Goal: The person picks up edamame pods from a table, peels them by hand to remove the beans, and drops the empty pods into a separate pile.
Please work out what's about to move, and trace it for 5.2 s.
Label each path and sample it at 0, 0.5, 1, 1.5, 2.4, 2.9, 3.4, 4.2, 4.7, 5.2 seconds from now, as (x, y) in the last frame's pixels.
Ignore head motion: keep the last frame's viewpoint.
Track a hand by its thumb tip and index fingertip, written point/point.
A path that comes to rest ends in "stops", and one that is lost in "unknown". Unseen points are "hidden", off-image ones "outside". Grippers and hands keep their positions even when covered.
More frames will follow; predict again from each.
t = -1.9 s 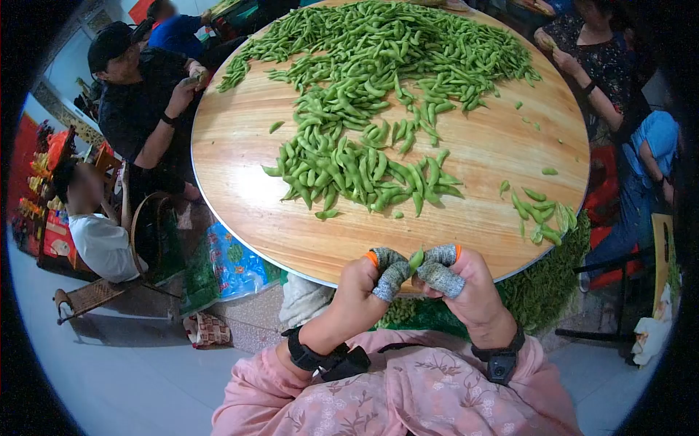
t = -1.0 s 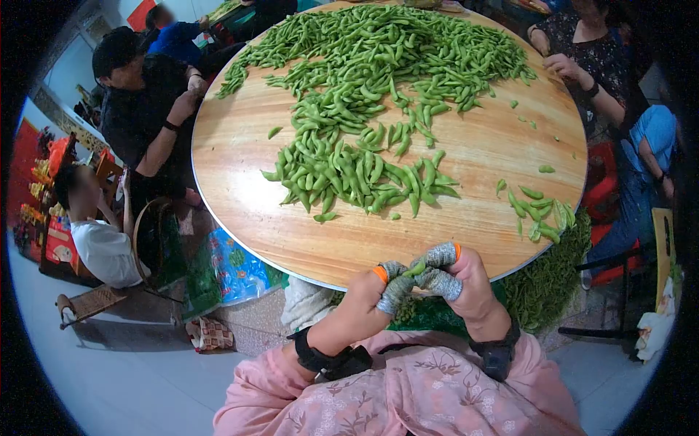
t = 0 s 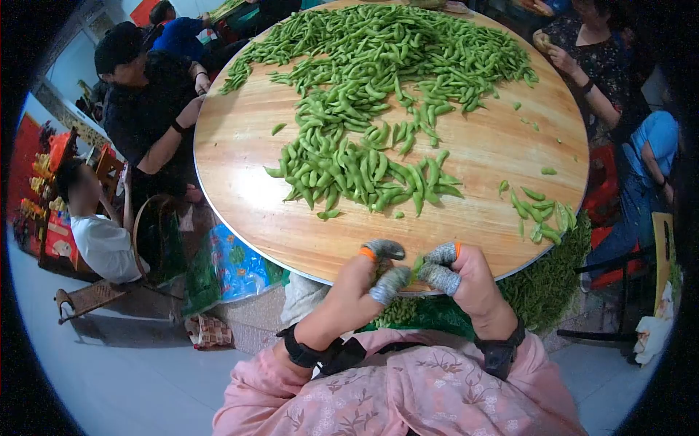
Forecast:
green edamame pod: (417, 266) (402, 270) (410, 269) (405, 270) (422, 272) (419, 275) (420, 273) hidden hidden hidden
long green edamame pod: (387, 198) (387, 198) (387, 198) (387, 198) (387, 198) (387, 198) (387, 198) (382, 188) (409, 255) (418, 254)
left hand: (393, 268)/(396, 251) (400, 262)/(405, 263) (401, 281)/(403, 283) (399, 285)/(404, 280) (391, 283)/(404, 267) (398, 285)/(411, 267) (391, 293)/(409, 266) (370, 208)/(365, 204) (403, 265)/(406, 260) (399, 282)/(402, 268)
right hand: (427, 273)/(422, 270) (423, 270)/(415, 260) (422, 272)/(412, 266) (413, 276)/(405, 271) (429, 270)/(423, 268) (428, 275)/(422, 270) (428, 274)/(422, 270) (514, 235)/(511, 225) (433, 247)/(422, 232) (431, 263)/(425, 266)

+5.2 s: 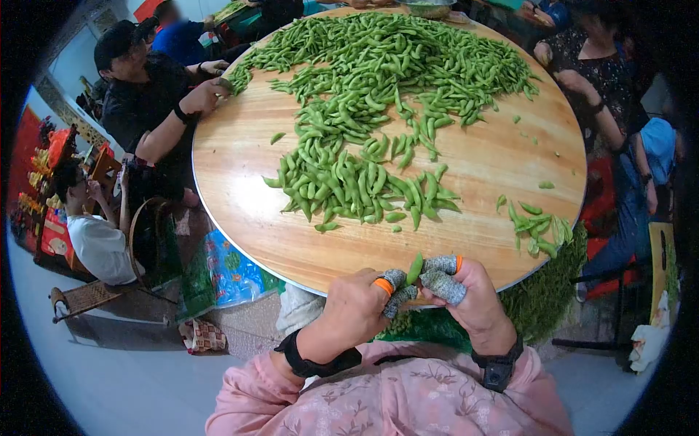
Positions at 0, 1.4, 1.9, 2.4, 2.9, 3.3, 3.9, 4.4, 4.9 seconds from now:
long green edamame pod: (415, 269) (409, 278) (406, 289) (402, 285) (401, 290) (399, 294) (408, 294) (399, 295) (411, 281)
left hand: (396, 296)/(398, 283) (397, 287)/(401, 292) (402, 280)/(402, 272) (399, 289)/(398, 278) (392, 300)/(400, 285) (388, 305)/(397, 290) (394, 300)/(397, 289) (406, 302)/(408, 299) (392, 295)/(401, 288)
right hand: (428, 279)/(421, 281) (419, 290)/(415, 286) (417, 294)/(410, 286) (418, 289)/(413, 277) (421, 291)/(412, 285) (420, 294)/(412, 289) (421, 291)/(416, 289) (424, 300)/(418, 294) (437, 275)/(435, 277)

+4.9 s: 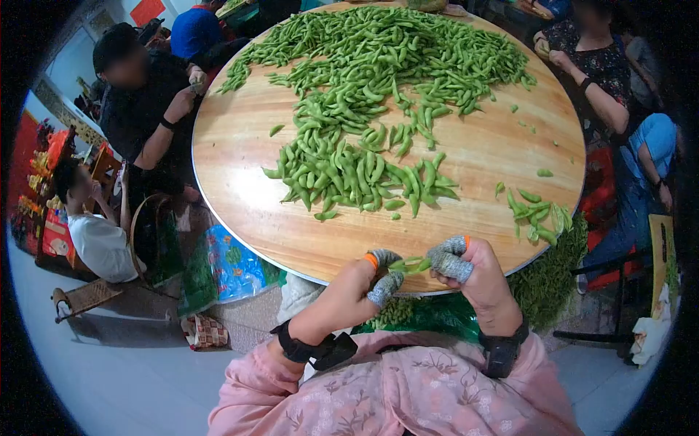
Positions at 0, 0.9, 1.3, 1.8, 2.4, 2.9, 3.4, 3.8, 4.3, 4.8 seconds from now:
long green edamame pod: (411, 266) (412, 265) (414, 266) (423, 262) (534, 213) hidden hidden hidden hidden hidden
short green edamame pod: (394, 205) (394, 205) (394, 205) (394, 205) (394, 205) (394, 201) (424, 255) (420, 268) stops
left hand: (391, 281)/(400, 273) (408, 271)/(408, 270) (412, 270)/(413, 276) (399, 286)/(402, 281) (388, 265)/(387, 257) (386, 209)/(383, 201) (419, 262)/(417, 265) (413, 279)/(412, 281) (410, 284)/(410, 288) (399, 290)/(409, 268)
right hand: (436, 260)/(434, 262) (438, 256)/(435, 258) (424, 265)/(419, 264) (456, 248)/(450, 245) (538, 233)/(537, 220) (492, 251)/(490, 239) (435, 263)/(427, 258) (430, 271)/(422, 273) (425, 280)/(418, 282) (427, 271)/(422, 269)

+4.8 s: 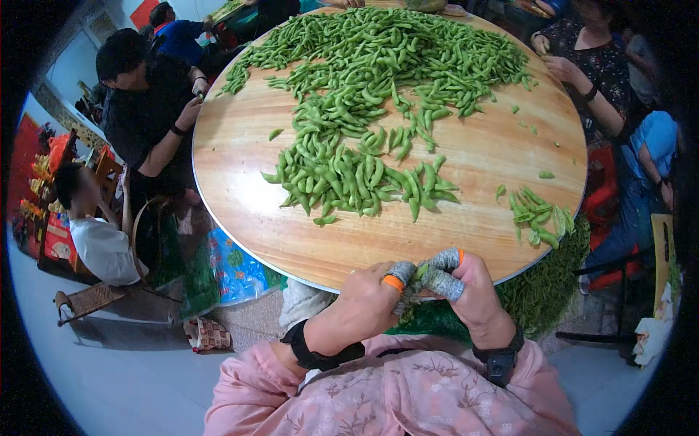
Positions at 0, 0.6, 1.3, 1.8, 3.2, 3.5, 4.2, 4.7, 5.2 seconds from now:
green edamame pod: hidden hidden hidden (411, 190) (419, 264) (416, 267) (414, 272) (507, 238) (444, 246)
curved green edamame pod: hidden hidden hidden hidden hidden hidden hidden (407, 176) (391, 182)
left hand: (398, 296)/(408, 274) (403, 292)/(413, 285) (387, 304)/(395, 285) (403, 214)/(404, 206) (397, 286)/(407, 270) (401, 286)/(408, 269) (403, 279)/(408, 275) (392, 178)/(396, 169) (382, 196)/(381, 187)
right hand: (426, 277)/(421, 274) (439, 278)/(434, 271) (513, 242)/(512, 232) (484, 257)/(482, 247) (424, 271)/(418, 269) (424, 271)/(419, 269) (427, 280)/(421, 275) (513, 242)/(514, 226) (453, 253)/(450, 237)

